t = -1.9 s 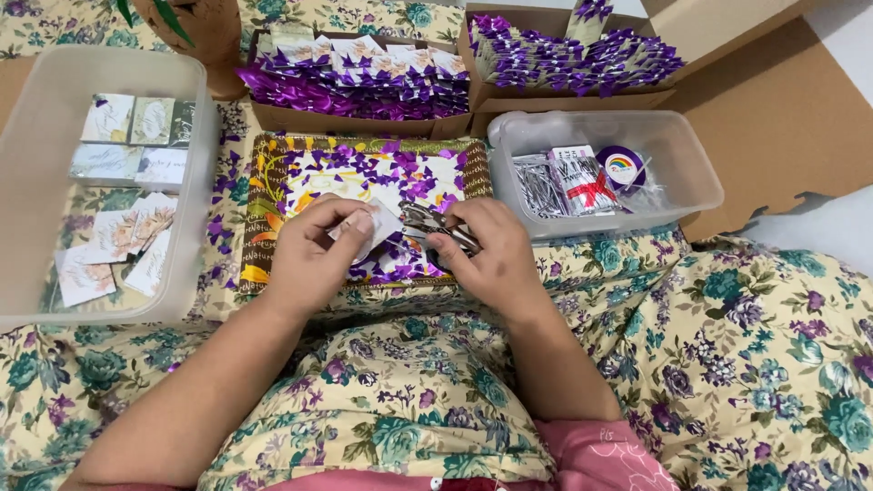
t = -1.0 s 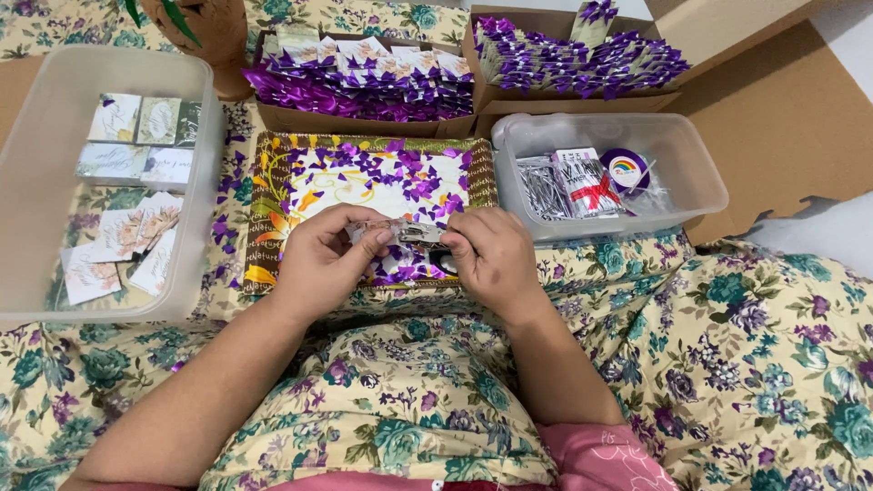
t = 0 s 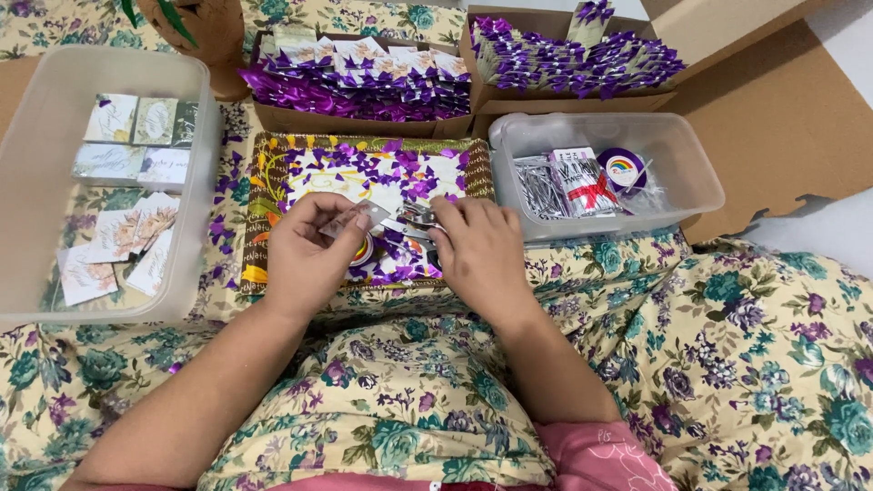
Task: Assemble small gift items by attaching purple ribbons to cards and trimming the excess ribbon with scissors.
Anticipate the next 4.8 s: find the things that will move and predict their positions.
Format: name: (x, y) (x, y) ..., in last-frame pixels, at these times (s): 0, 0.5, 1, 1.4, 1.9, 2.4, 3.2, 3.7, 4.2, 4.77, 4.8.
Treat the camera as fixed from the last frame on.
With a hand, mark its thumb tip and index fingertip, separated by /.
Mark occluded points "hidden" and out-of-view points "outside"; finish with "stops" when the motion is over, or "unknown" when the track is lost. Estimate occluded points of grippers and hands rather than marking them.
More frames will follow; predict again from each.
small white gift card: (360, 217) (372, 222) (371, 222) (380, 234) (388, 242) (387, 243) (388, 253) (381, 253) (379, 260) (372, 265) (372, 266)
small purple ribbon bow: hidden hidden hidden (432, 217) (408, 210) (401, 216) (388, 223) (388, 224) (387, 232) hidden hidden
left hand: (361, 216)/(354, 209) (373, 225)/(358, 190) (369, 221)/(358, 187) (376, 231)/(366, 200) (381, 237)/(373, 208) (382, 237)/(373, 209) (383, 238)/(379, 222) (374, 228)/(372, 223) stops
right hand: (431, 231)/(434, 204) (397, 238)/(391, 241) (402, 252)/(393, 244) (438, 214)/(430, 207) (422, 209)/(411, 204) (413, 219)/(404, 211) (397, 226)/(397, 209) (417, 217)/(397, 204) (389, 233)/(385, 219) (375, 256)/(373, 226) (375, 257)/(373, 227)

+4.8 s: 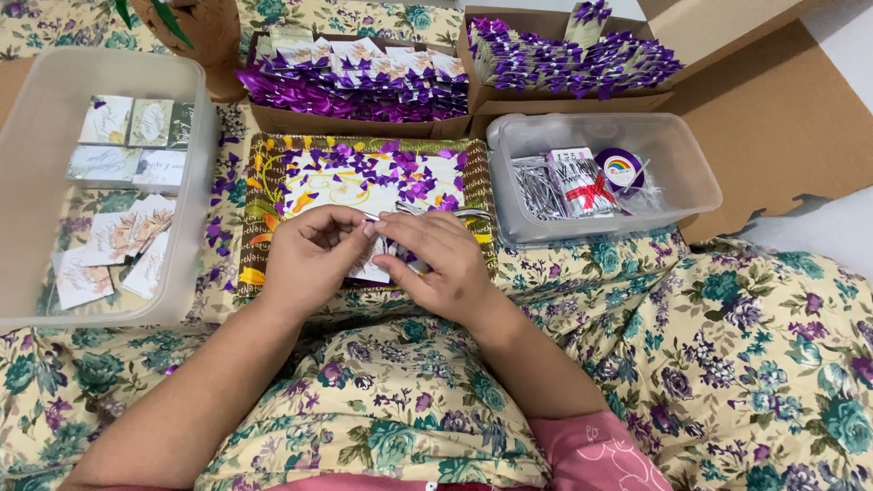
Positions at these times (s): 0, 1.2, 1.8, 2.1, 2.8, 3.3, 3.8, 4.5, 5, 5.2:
small white gift card: (371, 265) (387, 269) (388, 286) (387, 278) (390, 280) (387, 274) stops
left hand: (372, 232)/(371, 226) (386, 245)/(386, 241) (393, 256)/(393, 257) (390, 252)/(390, 248) (389, 250)/(391, 248) (386, 246)/(385, 241) (390, 250)/(389, 240) (380, 240)/(379, 238) stops
right hand: (375, 256)/(373, 226) (410, 235)/(397, 226) (424, 237)/(452, 231) (419, 235)/(416, 213) (407, 241)/(401, 241) (405, 245)/(397, 242) (403, 244)/(401, 237) (393, 249)/(390, 233) (392, 243)/(395, 225) (389, 245)/(391, 236)

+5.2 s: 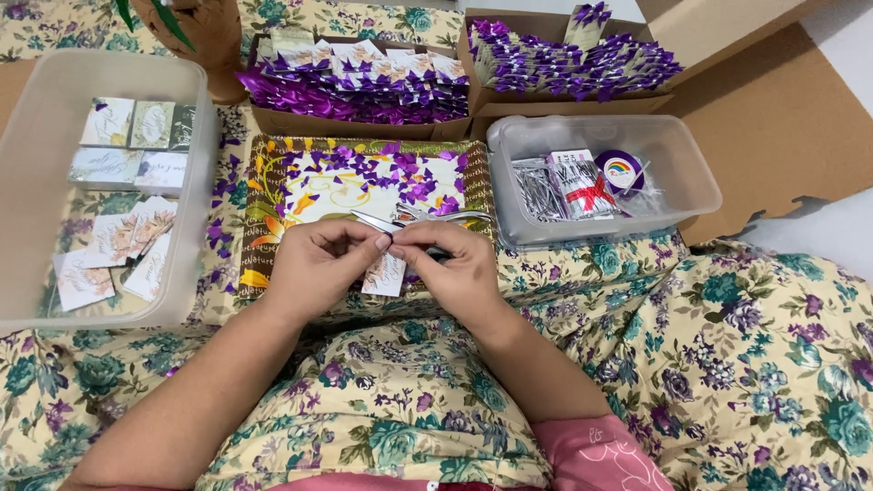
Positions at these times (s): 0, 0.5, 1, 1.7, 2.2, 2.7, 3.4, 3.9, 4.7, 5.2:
small purple ribbon bow: (389, 240) (391, 239) (404, 253) (401, 254) (404, 253) (396, 247) (393, 242) (390, 246) (386, 247) (374, 249)
left hand: (381, 241)/(383, 240) (384, 241)/(383, 237) (387, 244)/(389, 246) (389, 250)/(391, 253) (387, 246)/(388, 244) (385, 245)/(386, 244) (384, 246)/(385, 246) (387, 263)/(386, 246) (381, 256)/(382, 228) (375, 258)/(377, 232)
right hand: (389, 245)/(391, 237) (402, 248)/(401, 223) (423, 229)/(404, 239) (404, 243)/(404, 248) (410, 232)/(398, 235) (399, 255)/(401, 239) (396, 250)/(394, 245) (403, 245)/(397, 240) (400, 246)/(392, 238) (390, 254)/(381, 247)

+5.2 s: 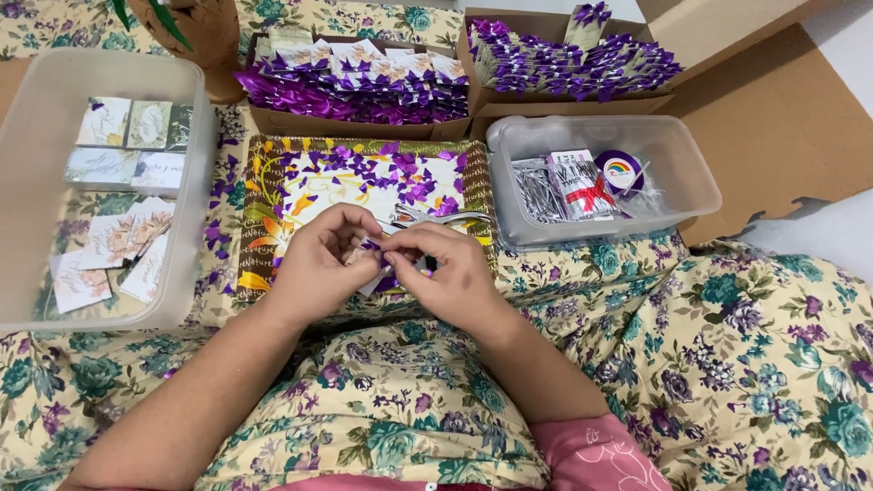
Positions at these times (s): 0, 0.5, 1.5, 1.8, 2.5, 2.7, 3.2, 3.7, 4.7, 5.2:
small white gift card: (368, 271) (382, 272) (388, 276) (382, 273) (402, 256) (394, 258) (402, 237) (363, 41) hidden hidden
small purple ribbon bow: (374, 248) (385, 244) (385, 249) (385, 250) (410, 226) (410, 236) (422, 228) hidden hidden hidden
left hand: (375, 258)/(376, 232) (373, 255)/(371, 203) (386, 261)/(376, 206) (383, 259)/(377, 204) (383, 258)/(379, 190) (375, 250)/(376, 186) (370, 233)/(373, 187) (367, 230)/(369, 192) (368, 235)/(376, 206) (351, 223)/(357, 195)
right hand: (390, 253)/(381, 247) (403, 252)/(398, 243) (400, 247)/(396, 247) (399, 248)/(390, 250) (434, 212)/(414, 201) (437, 223)/(408, 226) (438, 215)/(420, 226) (381, 69)/(371, 54) (444, 89)/(425, 87) (438, 68)/(413, 60)

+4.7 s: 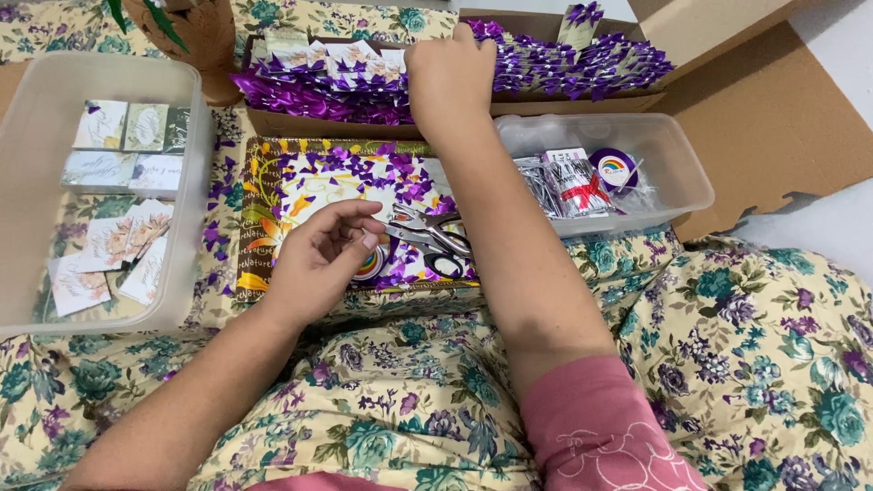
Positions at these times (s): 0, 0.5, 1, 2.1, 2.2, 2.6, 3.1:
purple ribbon spool with rainbow label: (367, 261) (367, 261) (367, 261) (319, 232) (311, 230) (304, 235) (320, 235)
left hand: (370, 239)/(378, 209) (354, 228)/(358, 199) (351, 238)/(349, 208) (318, 241)/(325, 186) (316, 235)/(323, 186) (312, 234)/(322, 219) (327, 267)/(329, 207)
right hand: (442, 91)/(423, 90) (436, 71)/(412, 64) (378, 267)/(378, 246) (519, 192)/(507, 189) (530, 195)/(522, 190) (555, 195)/(548, 188) (474, 220)/(468, 214)

